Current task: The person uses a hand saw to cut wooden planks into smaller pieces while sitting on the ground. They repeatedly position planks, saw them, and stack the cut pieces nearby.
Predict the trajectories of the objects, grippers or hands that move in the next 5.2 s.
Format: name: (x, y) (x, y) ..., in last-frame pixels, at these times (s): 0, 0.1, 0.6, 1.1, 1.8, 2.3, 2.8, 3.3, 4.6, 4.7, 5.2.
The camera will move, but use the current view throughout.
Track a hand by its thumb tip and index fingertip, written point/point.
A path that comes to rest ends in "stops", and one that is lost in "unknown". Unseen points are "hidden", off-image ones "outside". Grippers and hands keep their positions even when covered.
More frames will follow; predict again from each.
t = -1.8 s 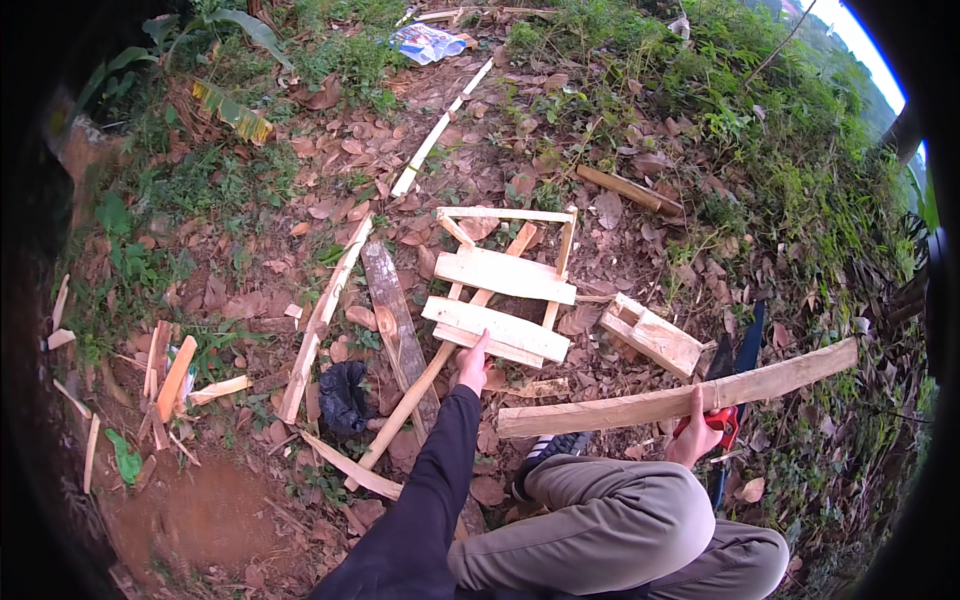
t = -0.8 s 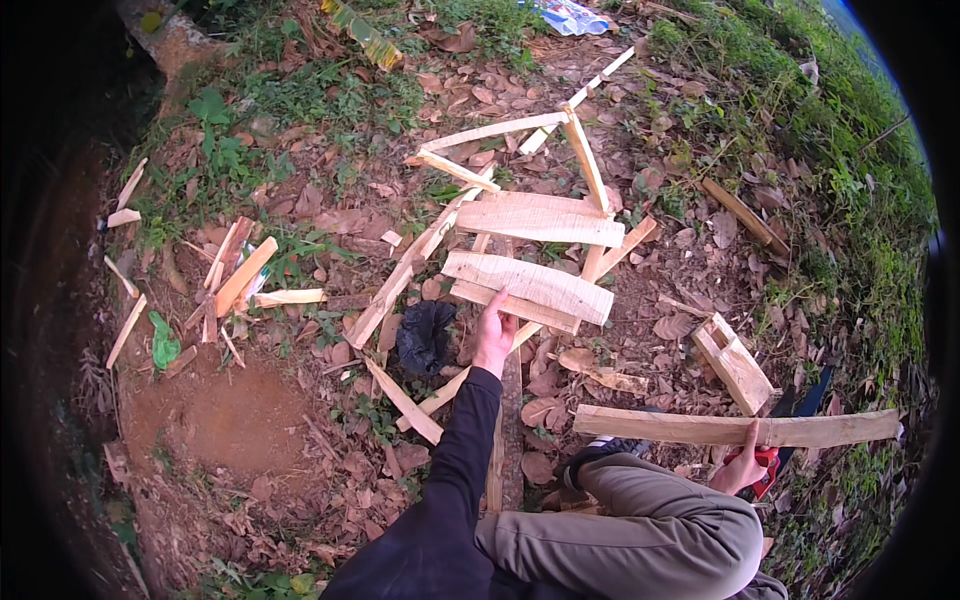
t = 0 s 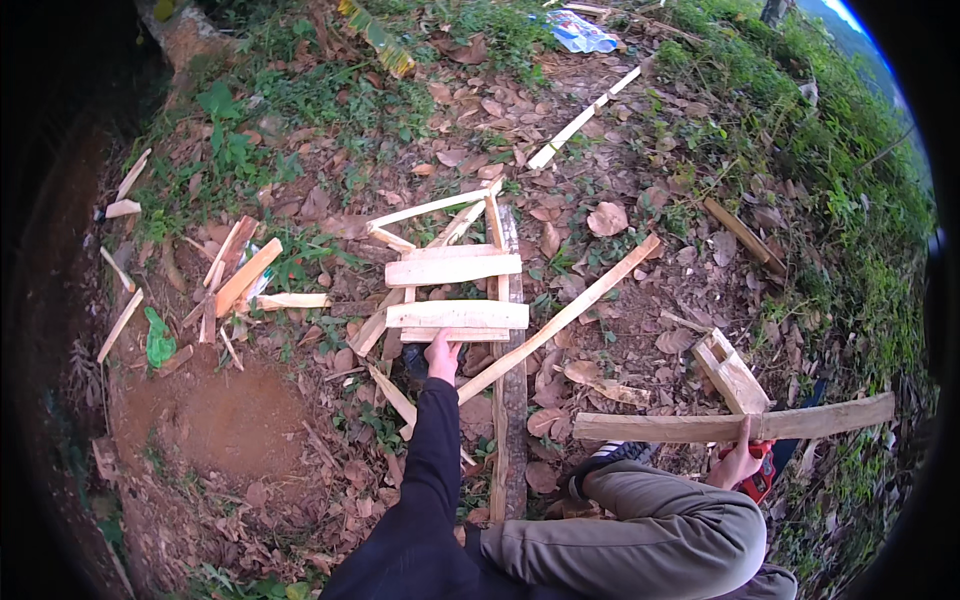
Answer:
long wooden plank: (742, 427) (752, 427) (750, 405) (686, 331) (681, 285) (678, 277) (684, 319) (698, 321) (707, 337) (708, 338) (710, 330)
red-handled hand saw: (761, 447) (771, 449) (788, 442) (818, 454) (838, 444) (843, 460) (833, 447) (815, 412) (729, 386) (726, 384) (718, 371)
slatted wooden frame: (453, 273) (477, 269) (465, 272) stops
left hand: (451, 326)/(448, 326) (451, 331)/(441, 331) (646, 401)/(647, 383) (603, 314)/(610, 301) (595, 304)/(593, 289) (591, 311)/(586, 298) (600, 325)/(601, 309) (626, 294)/(633, 283) (667, 315)/(669, 304) (667, 317)/(669, 307) (690, 329)/(698, 311)
right hand: (754, 421)/(769, 422) (753, 417)/(766, 421) (769, 425)/(766, 435) (781, 466)/(778, 469) (799, 466)/(796, 462) (803, 479)/(800, 477) (805, 484)/(797, 488) (781, 473)/(769, 473) (701, 434)/(701, 452) (700, 427)/(698, 444) (692, 412)/(689, 421)

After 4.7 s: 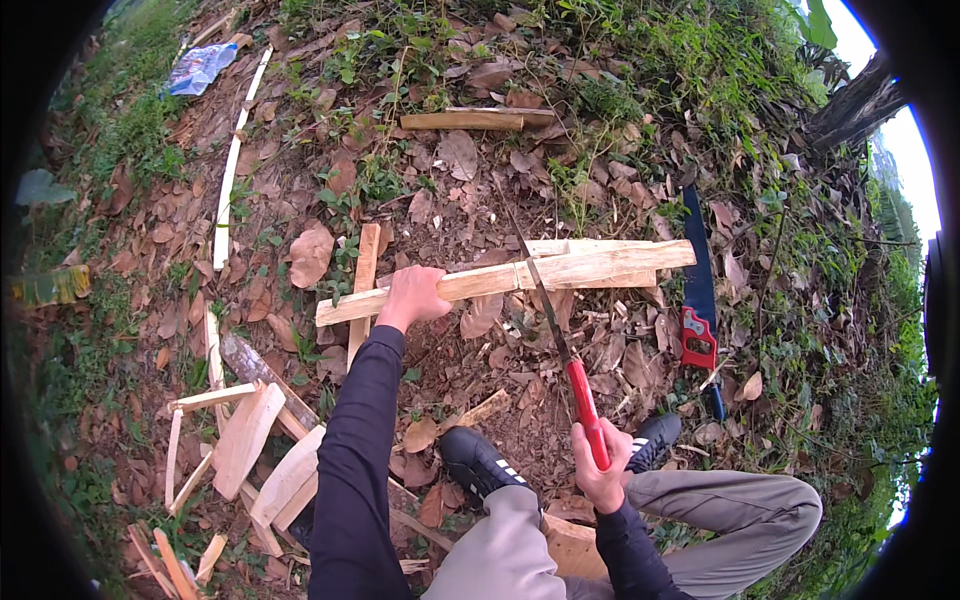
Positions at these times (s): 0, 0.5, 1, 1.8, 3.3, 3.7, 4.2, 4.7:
red-handled hand saw: (564, 348) (542, 335) (536, 336) (535, 347) (535, 356) (532, 359) (548, 375) (554, 364)
left hand: (443, 301)/(437, 286) (477, 292)/(470, 265) (481, 293)/(465, 278) (480, 293)/(469, 278) (475, 299)/(462, 287) (473, 296)/(463, 287) (481, 284)/(464, 277) (483, 291)/(469, 280)
right hand: (570, 428)/(584, 444) (548, 411)/(554, 420) (542, 407)/(549, 421) (533, 422)/(542, 436) (539, 435)/(544, 439) (535, 438)/(539, 446) (549, 452)/(553, 458) (563, 436)/(569, 446)

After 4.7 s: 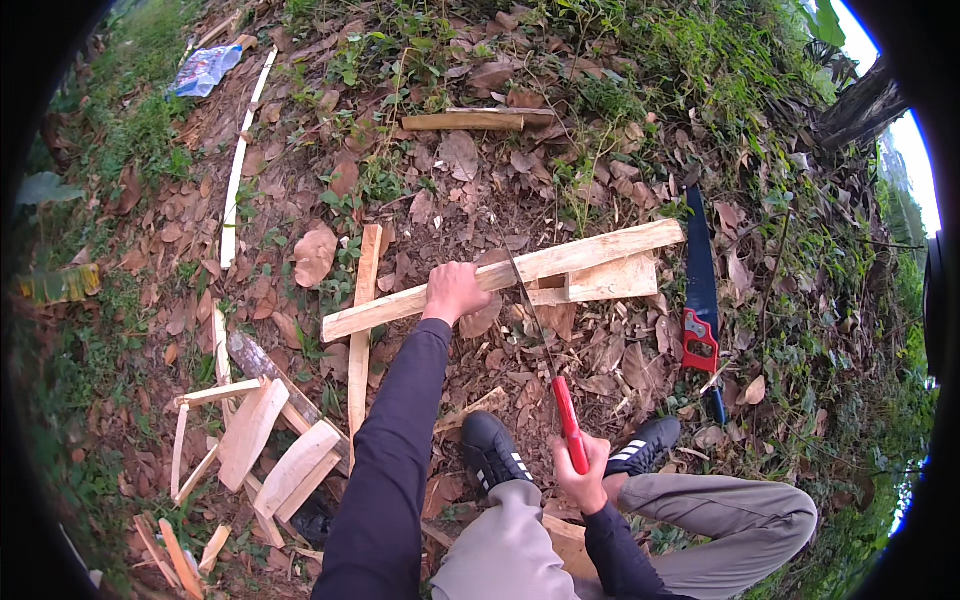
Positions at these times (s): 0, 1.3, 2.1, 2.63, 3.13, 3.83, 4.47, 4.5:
long wooden plank: (504, 273) (502, 268) (498, 268) (492, 275) (530, 295) (551, 329) stops
red-handled hand saw: (550, 364) (534, 315) (535, 327) (533, 327) (568, 364) (626, 417) (651, 381) (653, 383)
notched wooden block: (597, 280) (597, 280) (597, 280) (597, 280) (597, 280) (606, 286) (602, 237) (606, 234)
left hand: (484, 290)/(471, 278) (476, 290)/(464, 278) (476, 291)/(464, 279) (474, 294)/(464, 284) (515, 310)/(502, 292) (546, 318)/(543, 265) (562, 302)/(527, 259) (566, 299)/(530, 257)
right hand: (558, 436)/(564, 447) (544, 398)/(553, 405) (548, 408)/(553, 413) (540, 400)/(551, 413) (567, 438)/(575, 450) (613, 502)/(619, 508) (633, 489)/(638, 494) (634, 489)/(639, 493)

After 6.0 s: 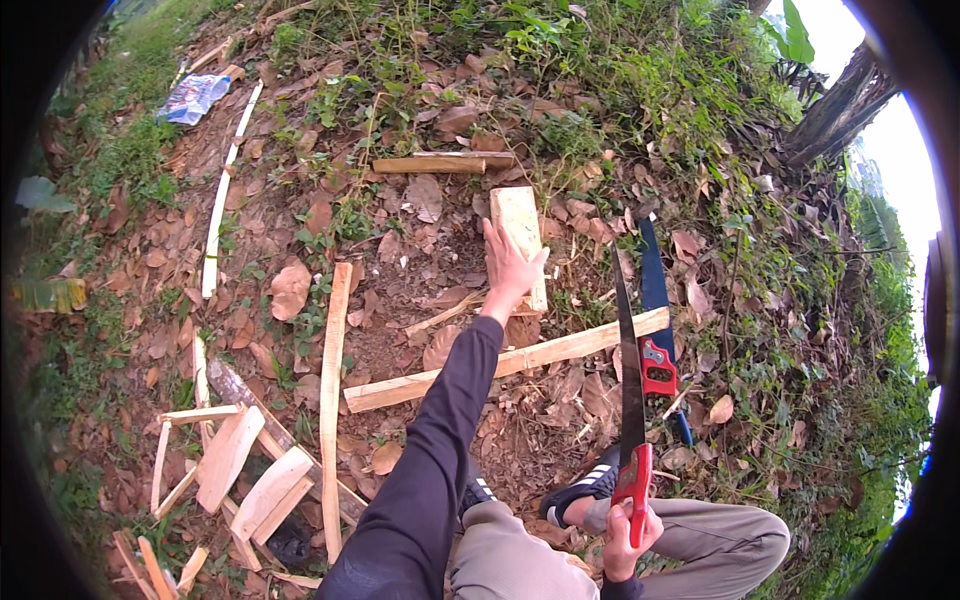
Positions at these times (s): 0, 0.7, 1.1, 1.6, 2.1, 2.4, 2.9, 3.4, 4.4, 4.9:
long wooden plank: (513, 361) (501, 351) (457, 291) (443, 298) (444, 297) (444, 297) (444, 297) (444, 297) (455, 298) (455, 293)
red-handled hand saw: (633, 412) (634, 400) (609, 398) (600, 399) (593, 313) (605, 278) (606, 261) (590, 274) (481, 367) (484, 367)
narrow wooden slat: (329, 412) (329, 412) (329, 412) (329, 412) (329, 412) (335, 403) (356, 399) (346, 344) stops
left hand: (548, 258)/(508, 220) (488, 367)/(475, 344) (441, 311)/(436, 286) (423, 313)/(419, 292) (369, 350)/(348, 341) (350, 410)/(331, 412) (369, 419)/(358, 426) (406, 337)/(381, 310) (431, 317)/(420, 281) (436, 309)/(426, 299)
right hand: (620, 510)/(620, 519) (617, 491)/(622, 495) (599, 501)/(605, 496) (590, 496)/(594, 503) (545, 378)/(565, 364) (519, 318)/(558, 309) (529, 302)/(563, 288) (537, 327)/(550, 317) (488, 427)/(492, 435) (488, 429)/(493, 440)

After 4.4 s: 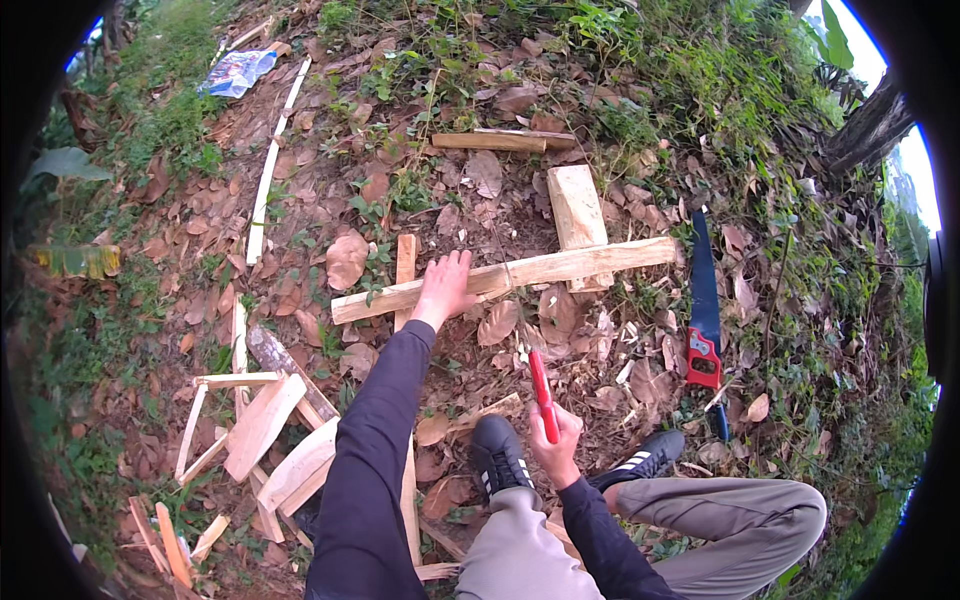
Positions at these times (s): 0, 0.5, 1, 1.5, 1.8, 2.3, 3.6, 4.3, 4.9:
long wooden plank: (506, 276) (506, 271) (509, 271) (503, 275) (502, 278) (502, 261) (505, 256) (501, 257) (510, 254)
red-handled hand saw: (531, 345) (534, 346) (530, 346) (523, 358) (531, 354) (527, 335) (530, 314) (523, 315) (528, 300)
left hand: (477, 296)/(467, 259) (482, 287)/(473, 277) (481, 286)/(473, 278) (480, 290)/(470, 280) (479, 292)/(470, 283) (487, 278)/(470, 262) (483, 277)/(470, 266) (481, 277)/(471, 268) (485, 268)/(487, 255)
right hand: (535, 407)/(538, 415) (536, 409)/(539, 420) (527, 416)/(532, 425) (525, 428)/(532, 440) (541, 427)/(544, 435) (531, 407)/(535, 415) (532, 382)/(537, 392) (523, 386)/(525, 388) (524, 371)/(528, 378)

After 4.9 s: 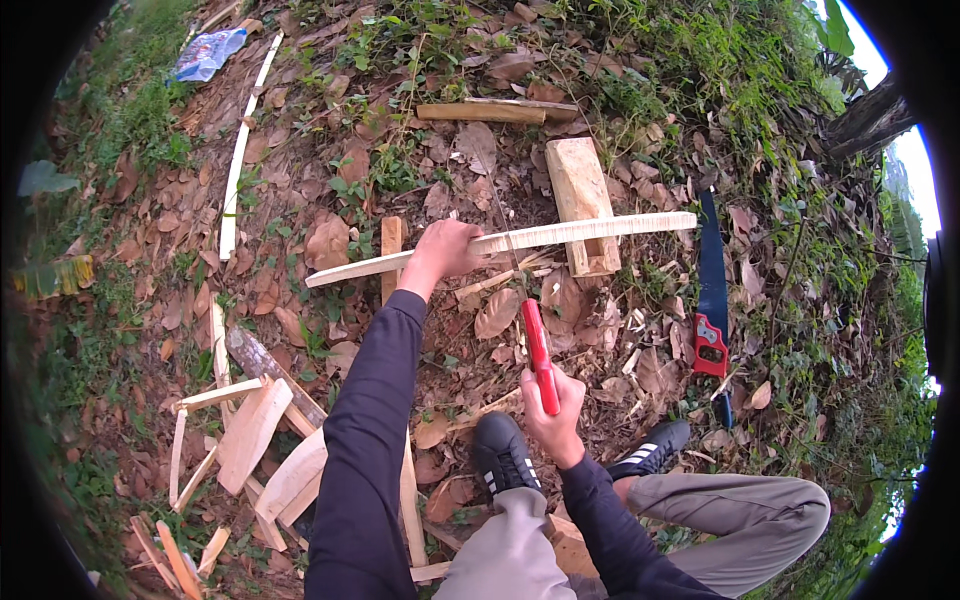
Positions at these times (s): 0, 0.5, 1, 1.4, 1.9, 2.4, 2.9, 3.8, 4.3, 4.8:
long wooden plank: (502, 240) (500, 224) (510, 219) (503, 218) (499, 228) (498, 225) (493, 218) (497, 247) stops
red-handled hand saw: (526, 294) (515, 280) (517, 274) (516, 280) (521, 295) (515, 304) (531, 313) (523, 345) stops
left hand: (472, 253)/(474, 238) (487, 237)/(464, 228) (484, 237)/(460, 226) (479, 236)/(460, 223) (481, 244)/(464, 224) (483, 231)/(462, 230) (473, 231)/(466, 223) (469, 255)/(468, 247) (468, 260)/(468, 248) (470, 275)/(468, 239)
right hand: (526, 375)/(530, 382) (517, 357)/(521, 363) (514, 362)/(522, 365) (517, 375)/(524, 376) (530, 375)/(533, 375) (522, 387)/(527, 390) (542, 386)/(544, 391) (522, 418)/(536, 431) (517, 414)/(529, 427) (513, 416)/(530, 434)

